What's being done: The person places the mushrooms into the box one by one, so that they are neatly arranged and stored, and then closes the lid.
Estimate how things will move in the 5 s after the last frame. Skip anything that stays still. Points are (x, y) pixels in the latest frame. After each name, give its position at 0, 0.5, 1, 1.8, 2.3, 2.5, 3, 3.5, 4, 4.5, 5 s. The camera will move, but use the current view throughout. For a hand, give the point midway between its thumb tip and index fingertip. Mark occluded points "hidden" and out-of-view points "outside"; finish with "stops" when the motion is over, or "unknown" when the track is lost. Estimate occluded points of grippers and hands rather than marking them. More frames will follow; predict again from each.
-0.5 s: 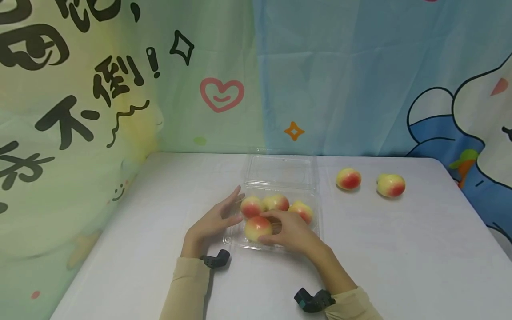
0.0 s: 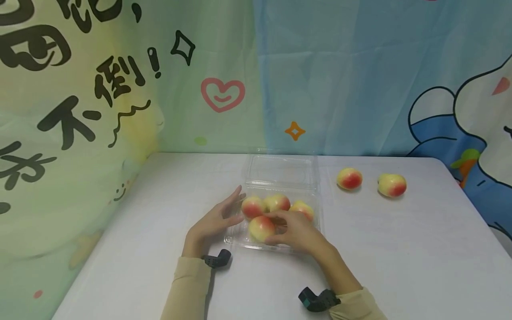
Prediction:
right hand: (270, 228) (268, 229) (267, 228) (268, 227) (278, 215) (294, 200) (378, 168) (416, 171) (401, 175) (395, 179) (394, 180)

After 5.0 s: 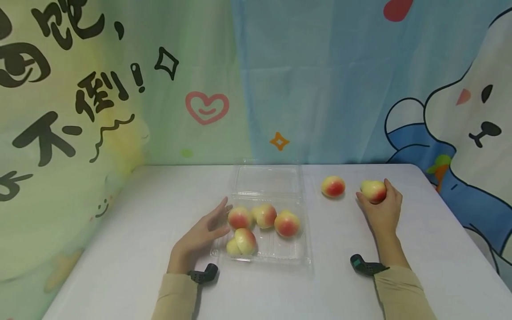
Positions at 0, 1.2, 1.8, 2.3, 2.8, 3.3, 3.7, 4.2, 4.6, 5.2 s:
yellow and red toy mushroom: (374, 191) (372, 192) (370, 192) (370, 195) (368, 195) (366, 194) (365, 195) (364, 193) (361, 192) (359, 191)
right hand: (375, 186) (377, 189) (377, 188) (373, 189) (378, 189) (368, 189) (368, 191) stops

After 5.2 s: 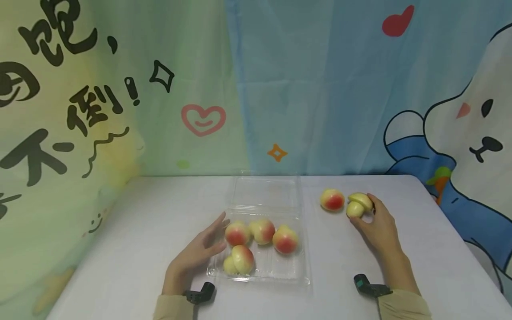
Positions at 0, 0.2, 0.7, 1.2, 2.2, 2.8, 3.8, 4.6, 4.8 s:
yellow and red toy mushroom: (359, 205) (359, 205) (358, 205) (358, 204) (354, 204) (362, 203) (365, 197) (366, 194) (361, 195)
right hand: (364, 203) (364, 203) (363, 202) (362, 202) (360, 203) (365, 202) (372, 197) (374, 194) (368, 196)

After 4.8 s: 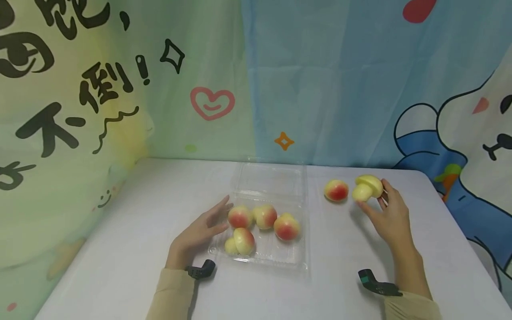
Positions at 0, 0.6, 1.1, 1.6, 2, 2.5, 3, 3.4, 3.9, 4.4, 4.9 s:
yellow and red toy mushroom: (366, 188) (357, 187) (344, 187) (327, 190) (316, 194) (301, 202) (291, 209) (280, 219) (271, 227) (267, 232) (266, 234)
right hand: (374, 189) (363, 188) (351, 189) (333, 192) (323, 197) (310, 205) (300, 211) (289, 220) (278, 228) (274, 233) (272, 234)

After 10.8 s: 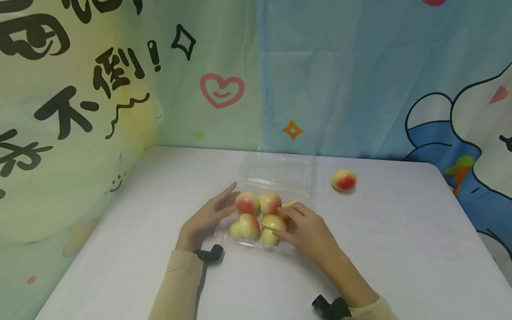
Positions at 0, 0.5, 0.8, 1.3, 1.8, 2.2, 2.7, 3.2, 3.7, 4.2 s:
right hand: (283, 220) (342, 178) (356, 176) (360, 175) (356, 171) (352, 176) (347, 177) stops

